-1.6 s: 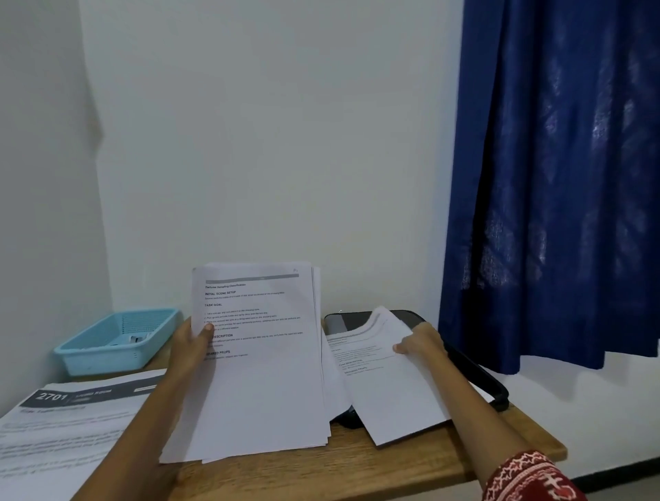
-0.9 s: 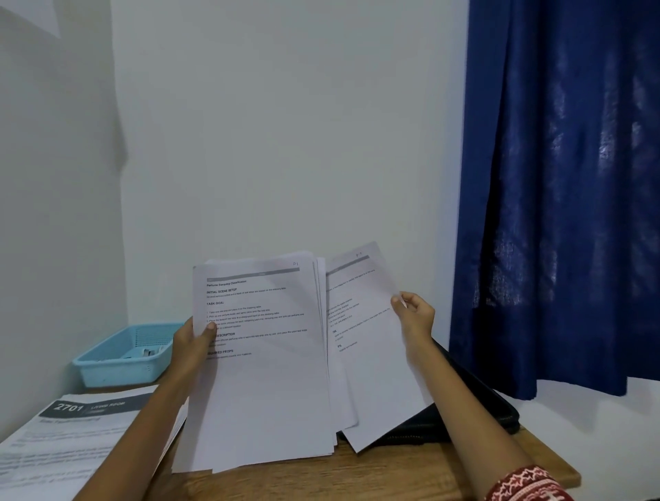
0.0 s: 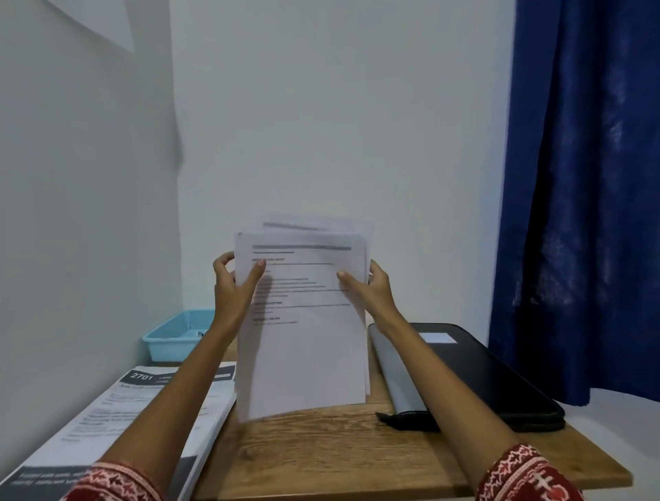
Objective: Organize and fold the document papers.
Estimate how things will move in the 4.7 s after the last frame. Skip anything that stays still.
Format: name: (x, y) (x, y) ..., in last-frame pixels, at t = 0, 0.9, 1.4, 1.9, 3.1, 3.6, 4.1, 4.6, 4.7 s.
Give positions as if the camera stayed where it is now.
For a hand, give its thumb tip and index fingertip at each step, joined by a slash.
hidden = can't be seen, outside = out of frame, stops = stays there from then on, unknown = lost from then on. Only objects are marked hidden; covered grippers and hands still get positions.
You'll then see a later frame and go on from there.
stack of white printed papers: (303, 320) (308, 314) (281, 292) (305, 303) (283, 334) (287, 309) (318, 302) (308, 327) (308, 329)
left hand: (260, 262)/(238, 252) (276, 277)/(275, 275) (239, 289)/(235, 298) (216, 307)/(201, 287) (237, 327)/(232, 330) (239, 290)/(235, 301) (269, 234)/(234, 220) (279, 301)/(276, 300) (279, 312)/(275, 310)
right hand: (340, 271)/(348, 261) (346, 286)/(351, 277) (338, 297)/(370, 289) (356, 312)/(362, 301) (329, 329)/(333, 321) (356, 294)/(398, 265) (351, 261)/(351, 257) (343, 304)/(346, 299) (342, 315)/(345, 310)

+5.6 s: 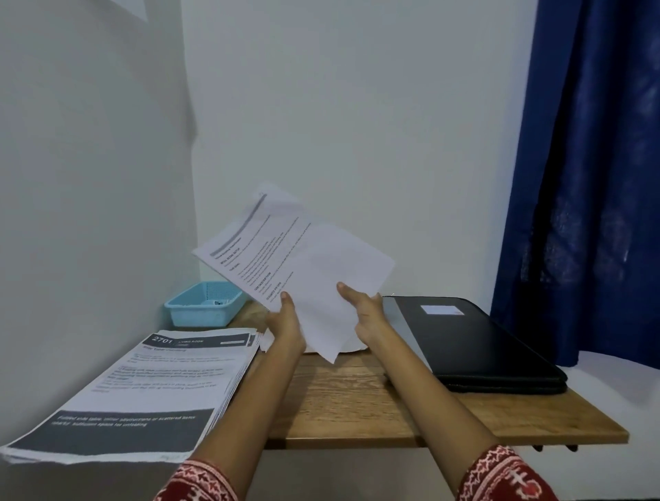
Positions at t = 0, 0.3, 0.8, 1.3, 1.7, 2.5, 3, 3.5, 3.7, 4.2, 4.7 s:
stack of white printed papers: (297, 269) (322, 284) (309, 307) (315, 305) (320, 258) (306, 287) (333, 273) (325, 294) (312, 292) (325, 308) (324, 315)
left hand: (292, 292)/(285, 296) (244, 291)/(228, 272) (253, 298)/(254, 299) (267, 316)/(264, 321) (295, 296)/(297, 296) (285, 300)/(279, 294) (286, 308)/(280, 308) (268, 302)/(263, 308) (259, 279)/(260, 285) (283, 248)/(274, 255) (257, 223)/(275, 230)
right hand: (334, 284)/(347, 283) (365, 284)/(371, 273) (355, 304)/(364, 293) (357, 314)/(365, 305) (337, 273)/(342, 282) (330, 302)/(337, 295) (345, 297)/(352, 294) (367, 297)/(394, 297) (383, 265)/(425, 241) (333, 247)/(346, 249) (346, 252)/(352, 248)

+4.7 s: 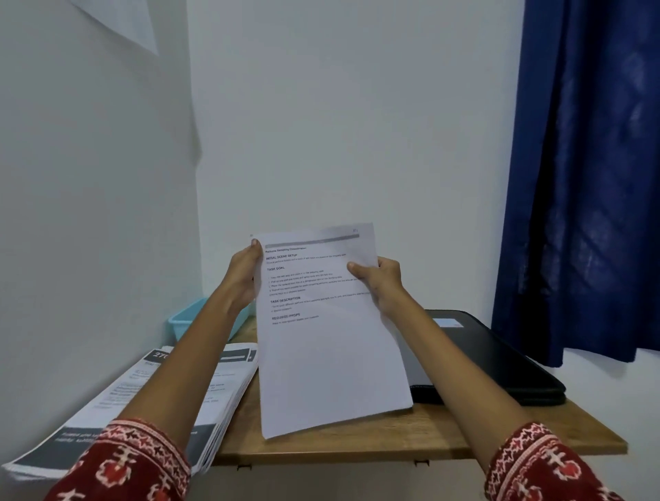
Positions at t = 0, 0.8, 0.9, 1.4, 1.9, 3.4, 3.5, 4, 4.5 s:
stack of white printed papers: (326, 329) (334, 380) (333, 381) (328, 380) (326, 377) stops
left hand: (260, 239)/(278, 246) (275, 320)/(283, 331) (274, 322)/(281, 332) (273, 317)/(283, 326) (270, 315)/(274, 320) (270, 313)/(272, 314) (270, 313)/(272, 314) (269, 311)/(276, 313) (270, 311)/(278, 311)
right hand: (346, 266)/(352, 262) (359, 314)/(363, 306) (359, 316)/(362, 309) (356, 312)/(353, 300) (341, 326)/(344, 321) (350, 306)/(354, 309) (351, 311)/(353, 312) (340, 310)/(336, 321) (348, 311)/(359, 294)

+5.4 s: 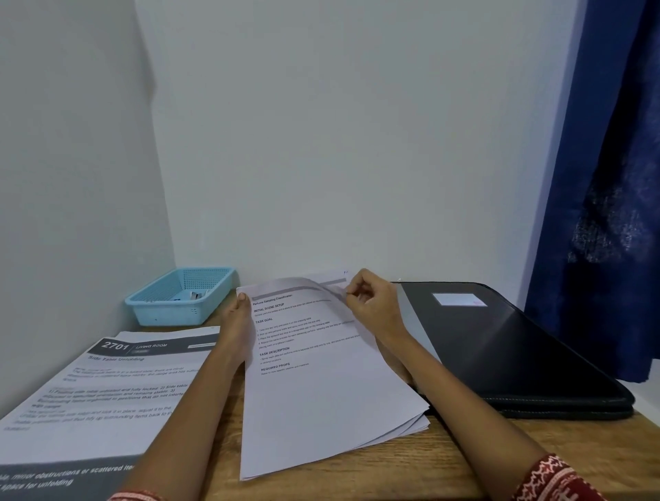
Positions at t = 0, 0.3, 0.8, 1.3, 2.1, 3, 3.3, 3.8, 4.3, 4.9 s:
right hand: (347, 293)/(349, 295) (341, 283)/(342, 304) (337, 298)/(348, 275) (341, 293)/(352, 284) (328, 299)/(340, 301) (348, 284)/(359, 279) (347, 290)/(353, 292) (350, 285)/(356, 289) (329, 292)/(341, 299) (332, 296)/(349, 268)

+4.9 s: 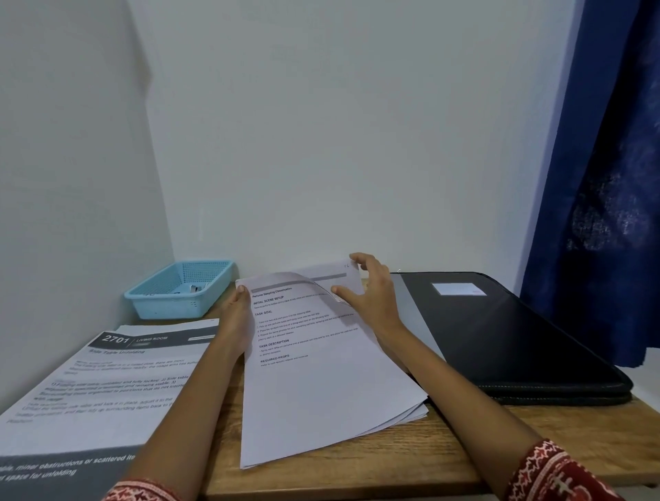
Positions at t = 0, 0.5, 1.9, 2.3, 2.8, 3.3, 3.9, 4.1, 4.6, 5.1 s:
stack of white printed papers: (317, 361) (316, 360) (316, 360) (316, 360) (316, 362) (316, 362) (317, 361) (316, 361) (318, 359) (314, 334)
left hand: (245, 284)/(253, 286) (245, 283)/(259, 285) (246, 284)/(258, 287) (244, 284)/(254, 287) (246, 285)/(258, 289) (245, 285)/(259, 288) (246, 284)/(259, 287) (247, 284)/(259, 286) (246, 285)/(258, 285) (234, 242)/(252, 249)
right hand: (331, 287)/(348, 258) (348, 275)/(354, 277) (337, 286)/(351, 258) (339, 269)/(343, 285) (332, 284)/(357, 257) (336, 286)/(347, 282) (335, 279)/(363, 256) (340, 281)/(349, 281) (357, 261)/(354, 260) (335, 257)/(346, 259)

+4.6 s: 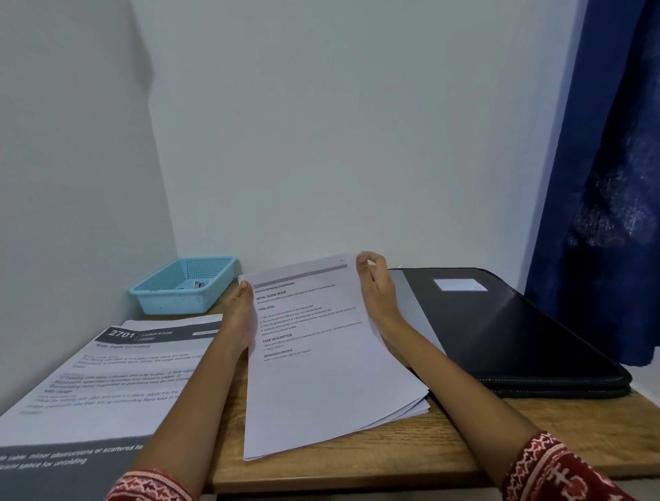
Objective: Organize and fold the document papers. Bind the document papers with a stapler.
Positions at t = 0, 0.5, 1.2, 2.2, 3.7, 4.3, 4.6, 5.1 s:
stack of white printed papers: (320, 353) (317, 329) (284, 283) (291, 267) (308, 296) (317, 310) (315, 314) (316, 316)
left hand: (248, 281)/(260, 281) (236, 238)/(254, 245) (190, 181)/(217, 201) (185, 277)/(191, 279) (261, 314)/(261, 310) (261, 323)/(263, 323) (235, 322)/(239, 305) (223, 327)/(234, 325)
right hand: (358, 257)/(355, 256) (336, 253)/(347, 255) (312, 247)/(325, 240) (338, 278)/(345, 270) (341, 271)/(360, 235) (292, 317)/(295, 312) (292, 318)/(296, 312) (255, 292)/(261, 288)

